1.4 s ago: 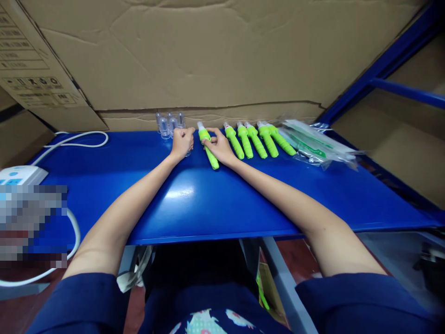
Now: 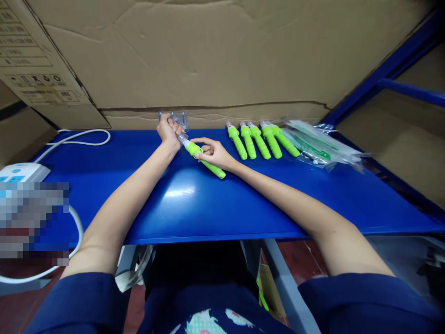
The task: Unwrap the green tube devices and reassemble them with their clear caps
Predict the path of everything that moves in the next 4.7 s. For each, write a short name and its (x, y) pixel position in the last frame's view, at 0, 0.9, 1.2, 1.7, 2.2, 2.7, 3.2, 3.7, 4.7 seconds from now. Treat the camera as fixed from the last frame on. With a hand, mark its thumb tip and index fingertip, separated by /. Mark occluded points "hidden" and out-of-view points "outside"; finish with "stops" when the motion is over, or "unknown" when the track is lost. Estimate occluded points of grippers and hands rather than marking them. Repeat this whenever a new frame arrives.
lime green tube device: (204, 159) (206, 159) (204, 156) (201, 150) (198, 145) (197, 144) (195, 143) (195, 143) (199, 142)
clear plastic cap: (179, 135) (185, 138) (184, 138) (177, 133) (174, 131) (172, 130) (171, 129) (171, 129) (177, 130)
left hand: (166, 107)/(167, 125) (186, 114)/(176, 132) (181, 118)/(175, 132) (175, 116)/(172, 129) (170, 115)/(170, 127) (167, 112)/(168, 123) (164, 111)/(166, 124) (163, 110)/(165, 124) (168, 113)/(170, 123)
right hand: (194, 157)/(189, 142) (192, 156)/(200, 145) (192, 149)/(197, 153) (195, 155)/(201, 152) (198, 155)/(203, 145) (195, 143)/(199, 148) (197, 142)/(201, 152) (195, 150)/(201, 147) (206, 147)/(204, 141)

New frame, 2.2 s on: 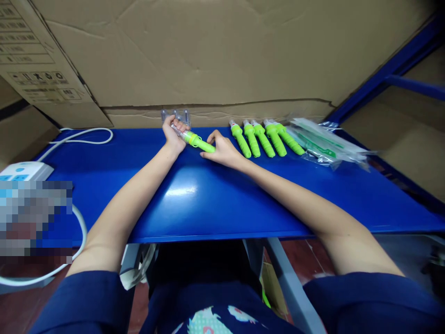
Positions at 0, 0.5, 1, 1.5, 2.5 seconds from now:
right hand: (201, 153)/(206, 143) (199, 141)/(203, 147) (201, 141)/(204, 150) (199, 148)/(204, 146) (210, 145)/(207, 140)

